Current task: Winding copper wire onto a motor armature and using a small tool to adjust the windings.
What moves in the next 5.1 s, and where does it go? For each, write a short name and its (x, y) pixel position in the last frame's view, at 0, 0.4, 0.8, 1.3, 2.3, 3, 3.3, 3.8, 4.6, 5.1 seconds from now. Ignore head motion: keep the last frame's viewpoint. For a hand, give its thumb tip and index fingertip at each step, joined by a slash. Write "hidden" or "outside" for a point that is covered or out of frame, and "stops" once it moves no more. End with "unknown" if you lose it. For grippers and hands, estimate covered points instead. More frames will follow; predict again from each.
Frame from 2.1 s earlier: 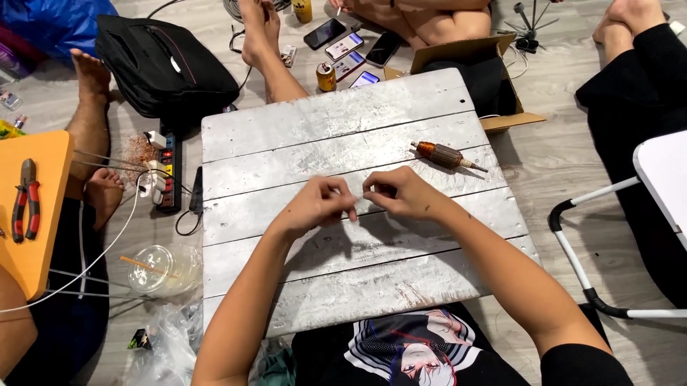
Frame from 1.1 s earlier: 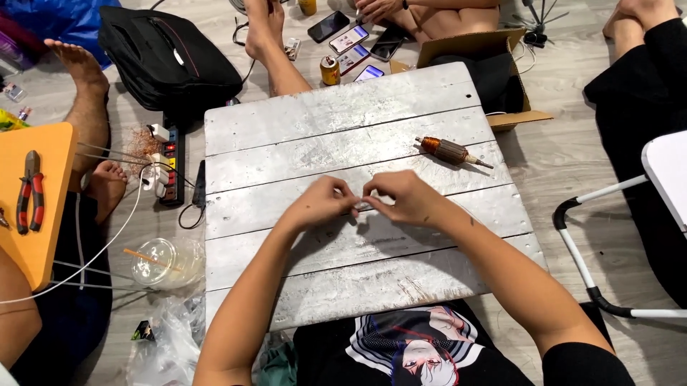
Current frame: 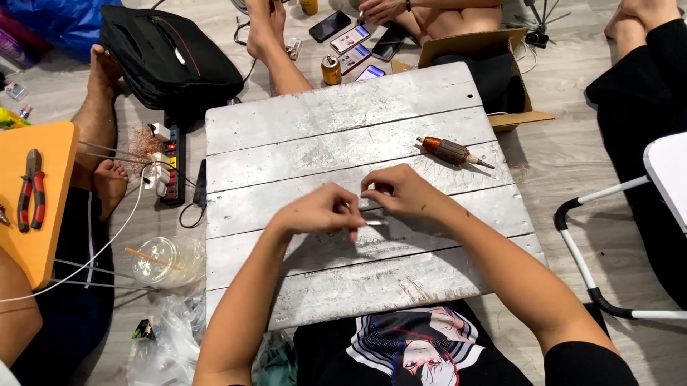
thin metal rod wound with copper wire: (365, 223) (342, 172) (360, 208) (365, 224) (343, 182) (343, 184) (365, 206) (363, 214) (360, 203) (360, 205)
left hand: (363, 219)/(356, 224) (342, 173)/(336, 181) (360, 208)/(355, 214) (362, 225)/(355, 229) (340, 185)/(340, 192) (345, 184)/(343, 191) (364, 207)/(362, 214) (359, 215)/(358, 221) (361, 201)/(358, 209) (359, 203)/(355, 212)

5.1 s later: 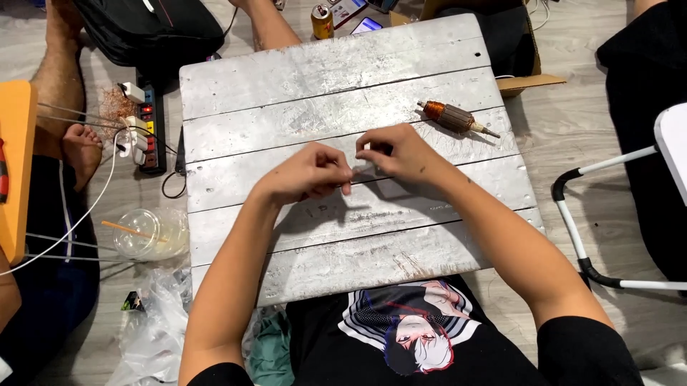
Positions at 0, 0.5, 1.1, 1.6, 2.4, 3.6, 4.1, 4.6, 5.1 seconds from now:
thin metal rod wound with copper wire: (353, 176) (338, 138) (338, 138) (356, 166) (363, 175) (344, 143) (364, 184) (346, 144) (346, 145)
left hand: (352, 174)/(348, 183) (337, 142)/(334, 152) (339, 142)/(335, 153) (357, 172)/(352, 178) (357, 172)/(358, 180) (341, 148)/(344, 153) (360, 184)/(356, 191) (345, 149)/(344, 156) (345, 149)/(347, 155)
right hand: (359, 157)/(356, 154) (359, 162)/(358, 162) (357, 165)/(357, 165) (359, 152)/(361, 153) (361, 146)/(363, 146) (363, 165)/(365, 165) (366, 154)/(367, 154) (364, 159)/(365, 159) (362, 162)/(365, 163)

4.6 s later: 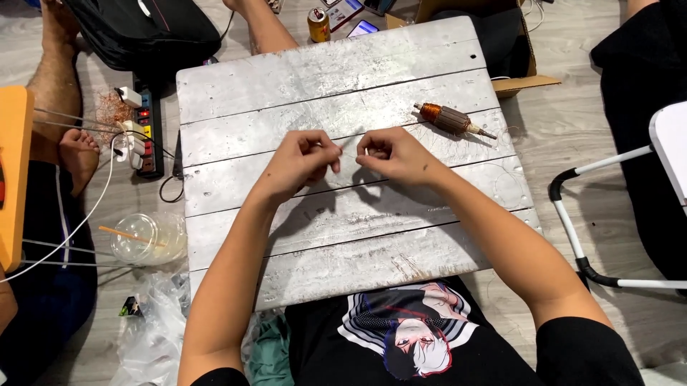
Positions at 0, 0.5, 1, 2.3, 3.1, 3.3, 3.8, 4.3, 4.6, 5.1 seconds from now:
thin metal rod wound with copper wire: (341, 148) (341, 150) (357, 181) (345, 159) (344, 162) (353, 181) (338, 149) (342, 160) (349, 182) (335, 146)
left hand: (340, 154)/(339, 161) (341, 153)/(343, 159) (352, 182)/(353, 188) (343, 163)/(341, 169) (342, 166)/(340, 171) (349, 182)/(345, 188) (334, 156)/(335, 162) (342, 166)/(340, 171) (346, 182)/(343, 189) (336, 153)/(334, 162)

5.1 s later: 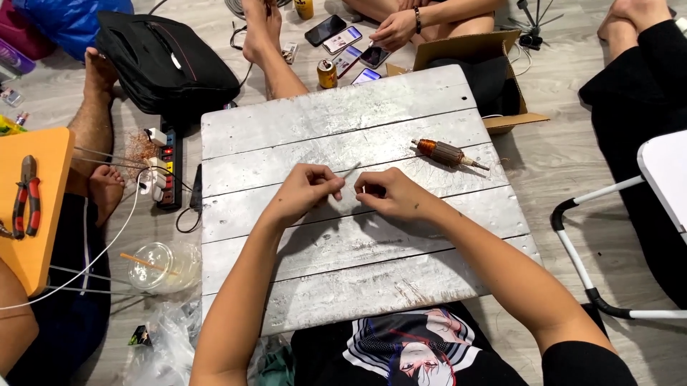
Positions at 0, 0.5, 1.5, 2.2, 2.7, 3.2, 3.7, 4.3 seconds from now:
thin metal rod wound with copper wire: (343, 179) (345, 189) (347, 183) (362, 217) (351, 188) (357, 203) (353, 189) (363, 206)
left hand: (345, 185)/(343, 193) (345, 197)/(345, 203) (345, 189)/(345, 196) (360, 218)/(354, 224) (348, 193)/(349, 200) (355, 206)/(351, 213) (351, 193)/(352, 202) (361, 208)/(354, 217)

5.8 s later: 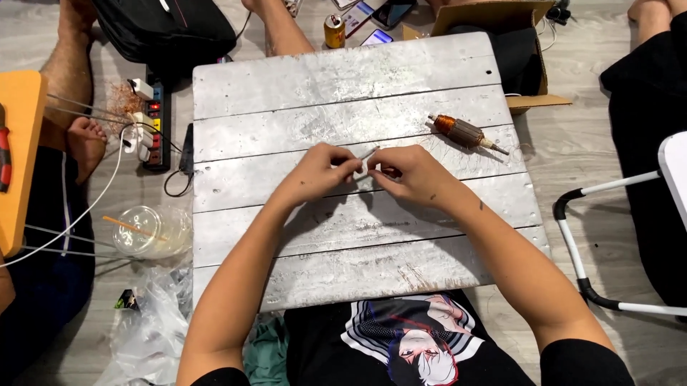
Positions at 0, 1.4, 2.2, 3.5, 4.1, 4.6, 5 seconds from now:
thin metal rod wound with copper wire: (361, 161) (201, 97) (217, 105) (363, 153) (369, 176) (350, 146) (367, 182)
left hand: (356, 165)/(361, 177) (185, 78)/(206, 90) (205, 78)/(219, 97) (359, 155)/(357, 165) (364, 181)/(363, 190) (351, 151)/(348, 166) (360, 182)/(360, 192)
right hand: (371, 173)/(369, 173) (392, 141)/(385, 139) (406, 151)/(397, 156) (368, 163)/(366, 154) (374, 169)/(376, 173) (363, 166)/(365, 169) (371, 166)/(373, 168)

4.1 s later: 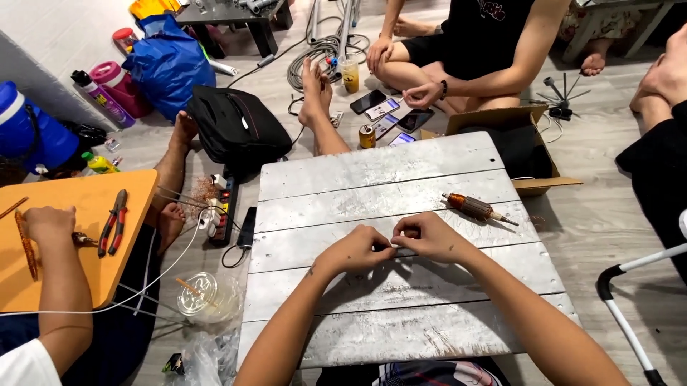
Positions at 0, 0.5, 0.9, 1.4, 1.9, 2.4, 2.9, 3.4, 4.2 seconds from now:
thin metal rod wound with copper wire: (393, 249) (376, 224) (392, 254) (379, 234) (387, 250) (371, 214) (333, 210) (332, 208) (324, 205)
left hand: (388, 253)/(389, 260) (377, 227)/(375, 239) (386, 253)/(386, 263) (378, 238)/(378, 248) (383, 253)/(383, 263) (372, 214)/(377, 223) (335, 192)/(344, 197) (332, 188)/(340, 195) (322, 183)/(330, 190)
right hand: (397, 242)/(398, 245) (387, 240)/(388, 242) (394, 240)/(396, 242) (389, 243)/(389, 242) (394, 243)/(394, 242) (389, 240)/(387, 234) (399, 215)/(393, 199) (404, 216)/(395, 210) (414, 210)/(405, 201)

